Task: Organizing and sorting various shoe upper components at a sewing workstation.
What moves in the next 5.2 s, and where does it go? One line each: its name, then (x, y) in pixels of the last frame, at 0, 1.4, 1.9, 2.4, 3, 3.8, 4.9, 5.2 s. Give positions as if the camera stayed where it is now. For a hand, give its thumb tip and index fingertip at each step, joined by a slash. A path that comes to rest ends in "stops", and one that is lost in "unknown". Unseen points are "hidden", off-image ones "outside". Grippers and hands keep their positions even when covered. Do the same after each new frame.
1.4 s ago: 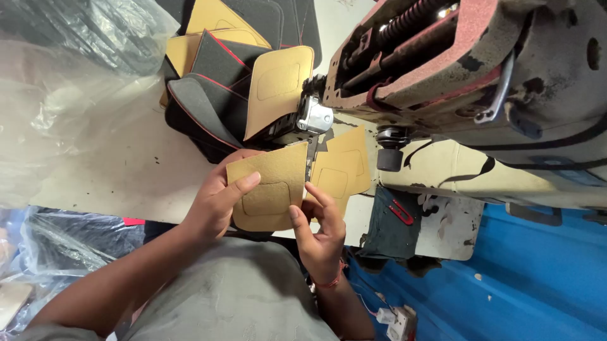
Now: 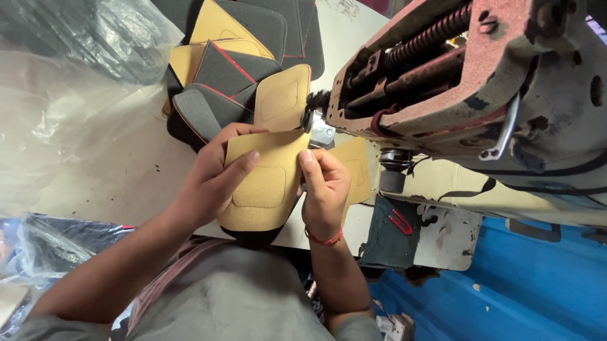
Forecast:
tan shoe tongue piece with dark backing: (265, 182) (273, 159) (264, 160) (266, 150) (273, 116) (257, 85) (254, 110) (253, 105)
left hand: (255, 155)/(266, 137) (264, 131)/(272, 114) (252, 174)/(260, 148) (258, 176)/(266, 135) (267, 137)/(266, 102) (269, 110)/(259, 80) (260, 132)/(267, 129) (237, 122)/(257, 129)
right hand: (307, 154)/(294, 164) (361, 214)/(362, 187) (292, 206)/(281, 208) (295, 196)/(284, 198) (304, 167)/(291, 171) (285, 203)/(282, 200) (280, 207)/(279, 204) (280, 206)/(279, 203)

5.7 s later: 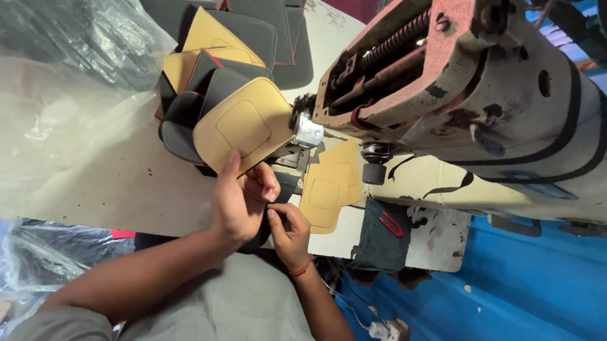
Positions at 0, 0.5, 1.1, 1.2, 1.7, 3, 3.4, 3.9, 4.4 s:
tan shoe tongue piece with dark backing: (244, 126) (251, 148) (256, 149) (257, 148) (260, 133) (277, 85) (253, 114) (253, 114) (261, 105)
red-edged tan and black tongue piece: (222, 87) (222, 87) (222, 87) (222, 87) (222, 87) (222, 87) (222, 87) (241, 201) (195, 175)
grey tongue piece with red edge: (180, 128) (180, 128) (180, 128) (180, 128) (180, 128) (180, 128) (180, 128) (177, 116) (205, 81)
left hand: (233, 152)/(261, 184) (263, 241)/(258, 223) (243, 176)/(229, 138) (244, 178)/(230, 138) (248, 169)/(239, 125) (263, 114)/(245, 61) (235, 210)/(228, 195) (223, 178)/(228, 144) (206, 121)/(219, 121)
right hand: (271, 212)/(270, 208) (287, 206)/(278, 188) (293, 196)/(275, 192) (288, 194)/(275, 193) (292, 182)/(277, 187) (472, 216)/(487, 211) (264, 213)/(274, 185) (290, 213)/(289, 204) (318, 200)/(343, 182)

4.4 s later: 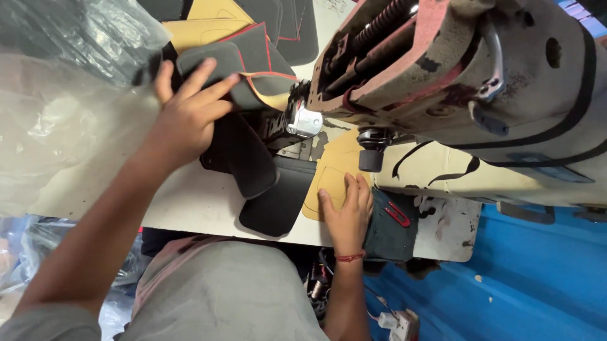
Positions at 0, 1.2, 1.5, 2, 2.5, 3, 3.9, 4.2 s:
tan shoe tongue piece with square outline: hidden hidden hidden hidden hidden (347, 155) (332, 175) (337, 171)
tan shoe tongue piece with square outline: (328, 186) (343, 186) (336, 196) (331, 199) (337, 197) (306, 166) stops
black foam tongue piece: (281, 201) (281, 201) (281, 201) (281, 199) (269, 247) (263, 227) (266, 186) (289, 234)
grey tongue piece with red edge: (209, 68) (213, 85) stops
left hand: (210, 111)/(223, 112) (260, 210)/(262, 180) (259, 205)/(260, 175) (254, 210)/(250, 201) (276, 215)/(280, 204) (258, 198)/(260, 193) (259, 174)/(268, 165) (282, 204)/(288, 203)
right hand: (322, 193)/(348, 175) (357, 192)/(355, 179) (340, 203)/(341, 194) (335, 197)/(347, 193) (347, 187)/(358, 191) (366, 153)/(372, 154) (351, 175)/(346, 176) (364, 171)/(361, 155)

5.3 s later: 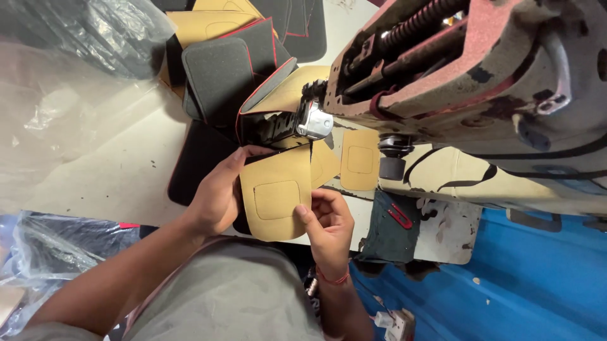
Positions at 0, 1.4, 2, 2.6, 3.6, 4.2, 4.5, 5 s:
tan shoe tongue piece with square outline: (277, 196) (263, 187) (258, 177) (259, 170) (261, 163) (263, 153) (264, 141) (266, 108)
left hand: (245, 152)/(271, 154) (241, 172)/(256, 157) (243, 151)/(258, 138) (245, 145)/(262, 131) (243, 177)/(255, 154) (248, 173)/(266, 160) (254, 163)/(272, 152) (260, 127)/(273, 119)
right hand: (300, 207)/(307, 193) (306, 191)/(309, 173) (302, 168)/(291, 173) (505, 223)/(514, 212) (286, 209)/(279, 202) (291, 201)/(282, 200) (294, 190)/(282, 192) (288, 197)/(278, 192)

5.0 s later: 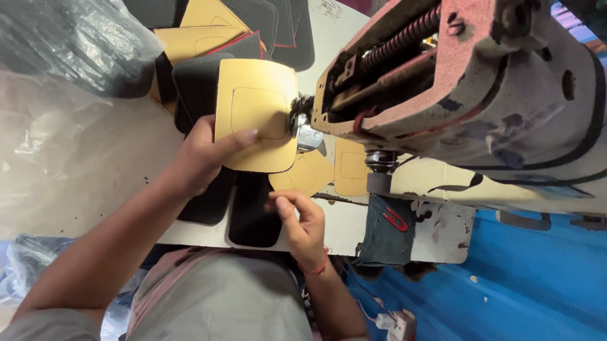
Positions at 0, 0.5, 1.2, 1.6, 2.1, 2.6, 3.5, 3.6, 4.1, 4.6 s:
tan shoe tongue piece with square outline: (256, 116) (249, 96) (237, 129) (239, 116) (238, 104) (233, 122) (242, 136) (242, 137) (250, 145) (258, 129)
left hand: (250, 135)/(263, 126) (251, 113)/(263, 99) (264, 160)/(264, 153) (270, 143)/(269, 140) (247, 124)/(248, 119) (216, 154)/(235, 153) (204, 190)/(193, 179) (211, 155)/(188, 124) (234, 164)/(221, 134) (252, 173)/(239, 140)
right hand: (282, 202)/(272, 198) (285, 212)/(279, 209) (279, 210)/(276, 207) (282, 210)/(278, 205) (280, 209)/(278, 205) (279, 210)/(277, 205) (257, 190)/(253, 190) (260, 191)/(254, 191) (280, 190)/(267, 193) (294, 175)/(282, 182)

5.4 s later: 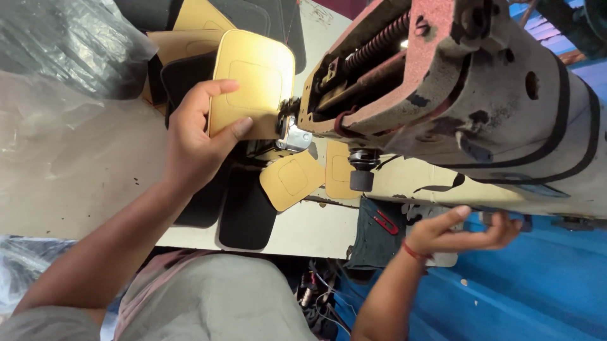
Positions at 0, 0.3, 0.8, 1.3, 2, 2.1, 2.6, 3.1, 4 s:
tan shoe tongue piece with square outline: (292, 179) (292, 179) (290, 178) (348, 237) (264, 203) (265, 207) (257, 205) (242, 195) (243, 178)
black foam tongue piece: (247, 208) (247, 208) (247, 208) (258, 202) hidden hidden hidden hidden hidden
left hand: (247, 121)/(236, 89) (246, 119)/(235, 86) (245, 209)/(244, 170) (251, 209)/(241, 198) (248, 190)/(257, 181) (248, 188)/(257, 176) (239, 186)/(249, 177) (225, 174)/(231, 162) (229, 149)/(225, 137)
right hand: (468, 211)/(496, 210) (477, 214)/(489, 203) (295, 188)/(321, 159) (361, 244)/(367, 233) (290, 210)/(302, 189) (285, 215)/(294, 196) (281, 213)/(295, 193) (284, 186)/(276, 192) (467, 205)/(487, 204)

